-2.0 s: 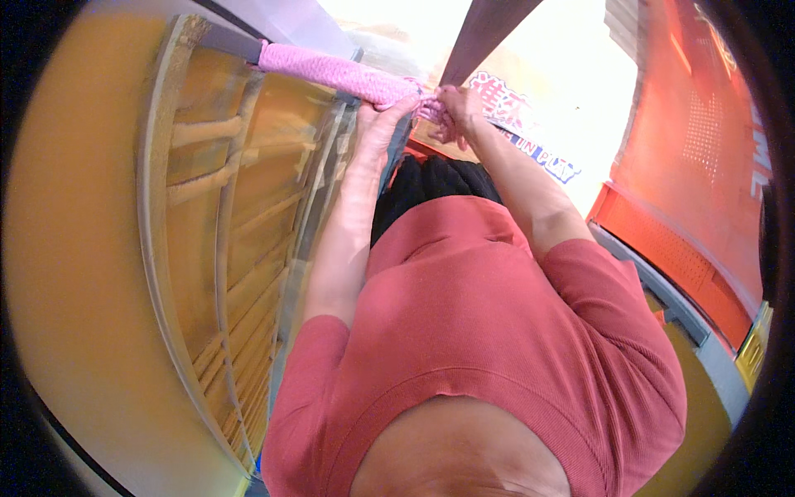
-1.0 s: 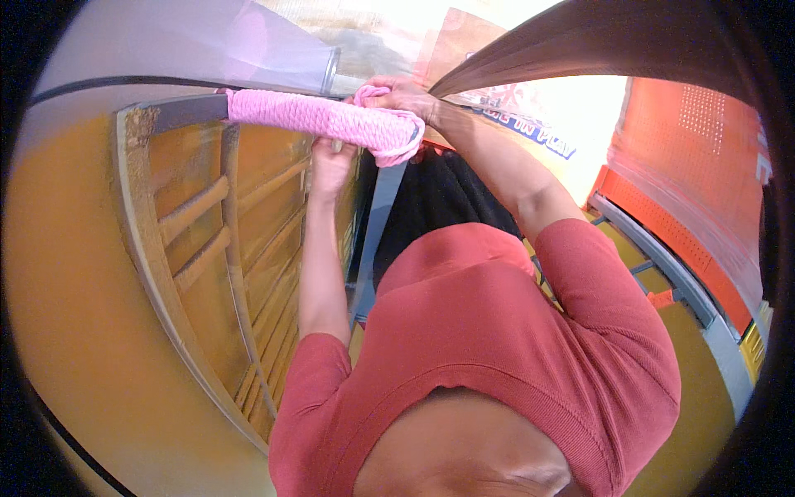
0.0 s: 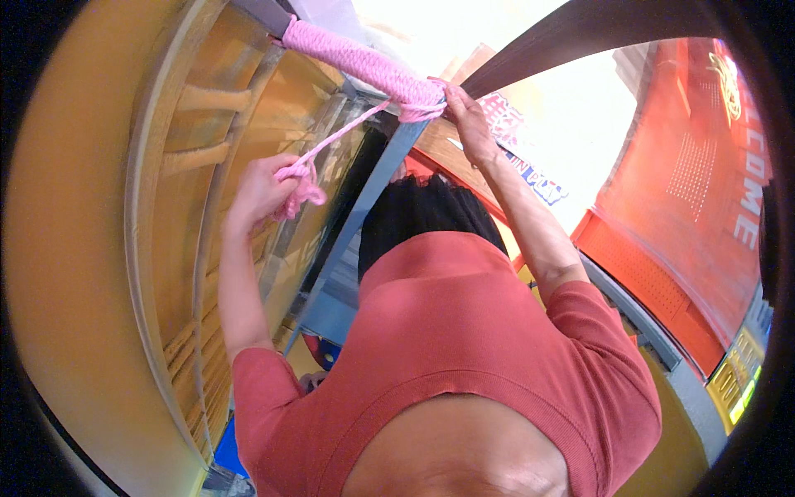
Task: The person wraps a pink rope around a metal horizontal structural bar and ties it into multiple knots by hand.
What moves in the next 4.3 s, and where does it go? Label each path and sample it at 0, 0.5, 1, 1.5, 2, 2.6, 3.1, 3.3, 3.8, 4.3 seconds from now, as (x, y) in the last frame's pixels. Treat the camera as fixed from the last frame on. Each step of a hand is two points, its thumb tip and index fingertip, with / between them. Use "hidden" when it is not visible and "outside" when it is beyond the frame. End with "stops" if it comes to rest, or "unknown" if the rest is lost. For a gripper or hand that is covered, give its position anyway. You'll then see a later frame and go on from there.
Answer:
pink rope: (306, 180) (323, 227) (334, 210) (340, 205) (329, 216) (387, 261) (511, 226) (528, 191) (560, 152) (533, 119)
left hand: (298, 181)/(307, 170) (329, 196)/(335, 192) (340, 185)/(344, 189) (343, 188)/(347, 185) (330, 201)/(338, 199) (379, 251)/(390, 238) (526, 204)/(524, 195) (532, 167)/(533, 159) (551, 128)/(561, 130) (417, 113)/(417, 93)
right hand: (448, 87)/(430, 81) (428, 104)/(444, 88) (374, 146)/(373, 138) (370, 135)/(372, 133) (373, 145)/(373, 142) (366, 168)/(395, 172) (530, 181)/(481, 162) (516, 208)/(529, 132) (569, 153)/(567, 136) (567, 102)/(557, 95)

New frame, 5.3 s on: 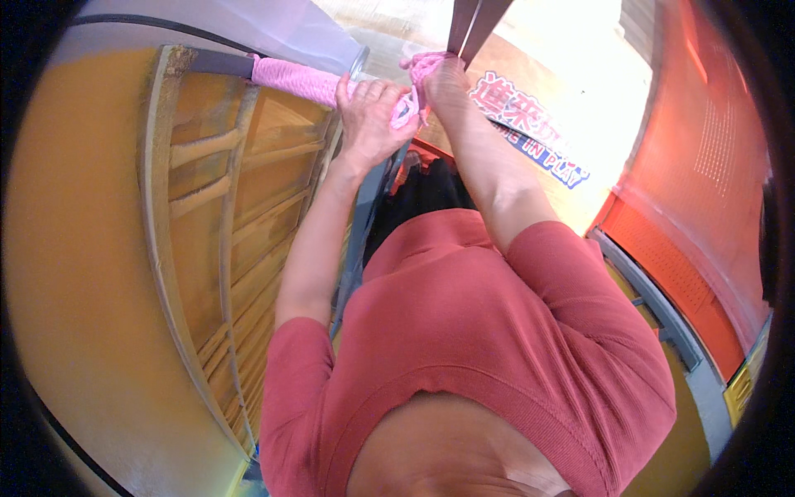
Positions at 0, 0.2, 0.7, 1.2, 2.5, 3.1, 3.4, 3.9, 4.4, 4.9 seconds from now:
pink rope: (422, 70) (411, 67) (414, 68) (402, 70) (400, 75) (380, 74) (383, 103) (346, 154) (338, 179) (340, 177)
left hand: (412, 115)/(408, 89) (420, 116)/(416, 93) (418, 104)/(406, 91) (419, 95)/(413, 91) (376, 109)/(375, 98) (389, 113)/(393, 91) (378, 114)/(381, 95) (346, 127)/(351, 122) (336, 156)/(340, 151) (341, 160)/(345, 154)
right hand: (451, 61)/(439, 63) (422, 60)/(419, 68) (430, 57)/(422, 61) (408, 65)/(395, 68) (402, 58)/(400, 62) (377, 61)/(370, 64) (376, 82)/(369, 85) (414, 117)/(410, 122) (384, 130)/(375, 133) (379, 116)/(367, 116)

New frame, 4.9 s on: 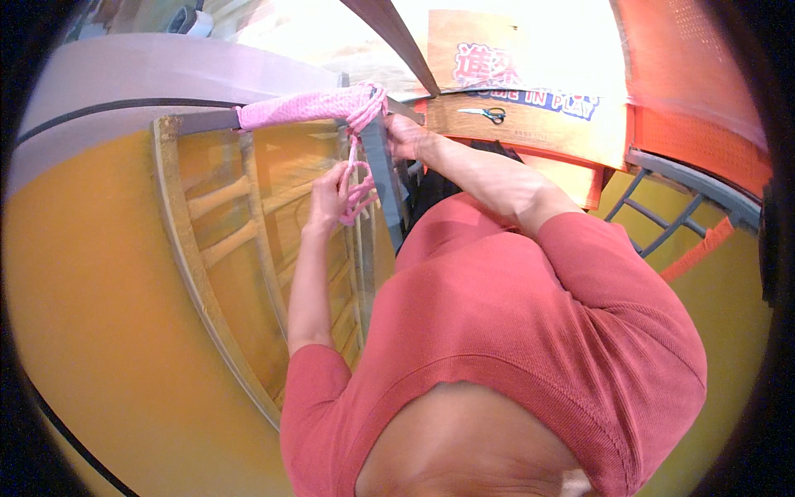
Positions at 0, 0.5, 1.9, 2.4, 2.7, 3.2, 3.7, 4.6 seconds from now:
pink rope: (356, 186) (361, 186) (338, 158) (322, 183) (334, 184) (315, 162) (360, 151) (386, 194)
left hand: (350, 170)/(352, 163) (358, 173)/(364, 170) (337, 165)/(335, 154) (316, 182)/(308, 179) (328, 160)/(323, 160) (281, 185)/(288, 178) (359, 138)/(357, 135) (381, 129)/(388, 141)
right hand: (369, 119)/(358, 124) (367, 120)/(353, 124) (386, 119)/(386, 129) (404, 114)/(407, 126) (403, 103)/(408, 119) (403, 105)/(387, 110) (369, 159)/(357, 145) (386, 176)/(380, 168)

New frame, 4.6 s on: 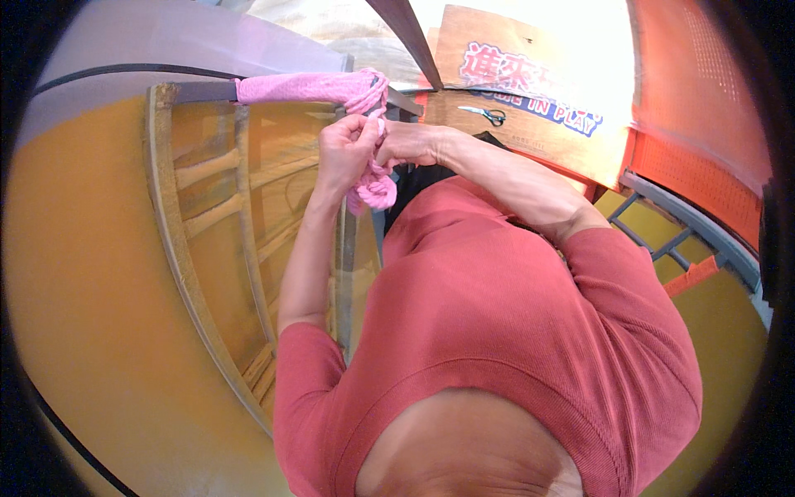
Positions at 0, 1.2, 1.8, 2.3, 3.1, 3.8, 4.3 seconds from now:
pink rope: (374, 184) (523, 185) (502, 175) (436, 145) (471, 145) (450, 137) (523, 144)
left hand: (378, 119)/(382, 132) (372, 144)/(387, 145) (378, 145)/(389, 154) (394, 143)/(405, 152) (391, 129)/(401, 140) (392, 148)/(405, 157) (396, 150)/(405, 161)
right hand: (376, 166)/(371, 157) (587, 210)/(587, 210) (524, 166)/(494, 150) (434, 138)/(426, 141) (518, 138)/(491, 117) (465, 141)/(448, 142) (546, 124)/(535, 116)

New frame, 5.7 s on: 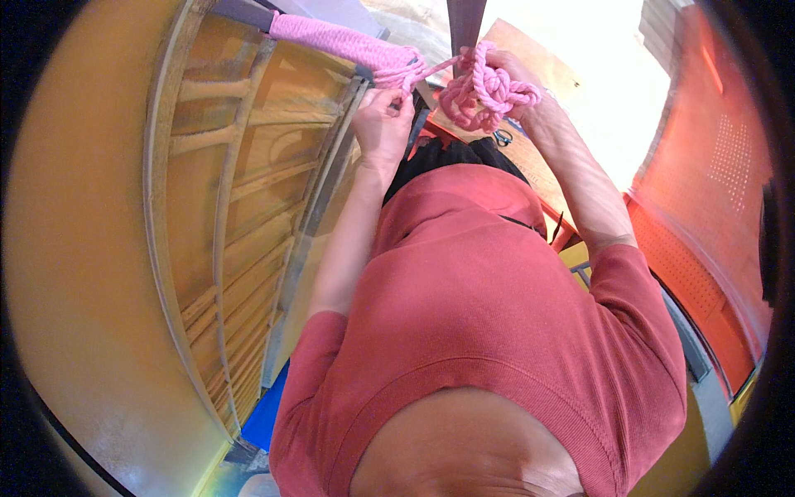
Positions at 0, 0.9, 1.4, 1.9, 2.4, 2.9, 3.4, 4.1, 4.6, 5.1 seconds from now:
pink rope: (482, 93) (508, 88) (402, 100) (427, 135) (427, 111) (446, 114) (439, 103) (388, 148) (399, 122) (425, 115)
left hand: (409, 97)/(404, 94) (430, 73)/(446, 71) (366, 77)/(366, 82) (408, 104)/(403, 128) (384, 86)/(390, 77) (414, 100)/(410, 72) (421, 97)/(381, 71) (381, 85)/(385, 89) (388, 97)/(393, 88) (387, 90)/(386, 82)
right hand: (471, 45)/(464, 57) (509, 49)/(492, 55) (371, 156)/(369, 150) (408, 94)/(397, 101) (431, 94)/(426, 95) (443, 89)/(431, 99) (425, 77)/(422, 84) (388, 124)/(386, 130) (360, 138)/(368, 141) (443, 76)/(430, 74)

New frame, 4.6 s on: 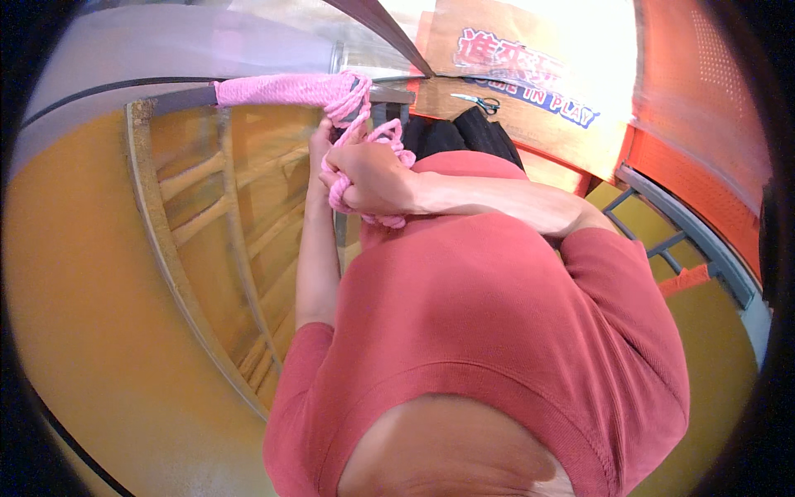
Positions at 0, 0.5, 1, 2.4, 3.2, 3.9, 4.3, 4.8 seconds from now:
pink rope: (370, 143) (393, 128) (400, 128) (395, 134) (403, 130) (432, 138) (461, 149) (385, 137)
left hand: (353, 120)/(355, 109) (349, 113)/(346, 106) (356, 106)/(349, 105) (357, 128)/(346, 115) (331, 166)/(330, 164) (315, 148)/(318, 142) (376, 122)/(388, 108) (399, 126)/(395, 117)
right hand: (336, 176)/(345, 177) (391, 87)/(378, 90) (384, 95)/(382, 101) (386, 116)/(383, 116) (394, 106)/(389, 114) (426, 131)/(427, 139) (467, 131)/(451, 125) (381, 112)/(376, 124)

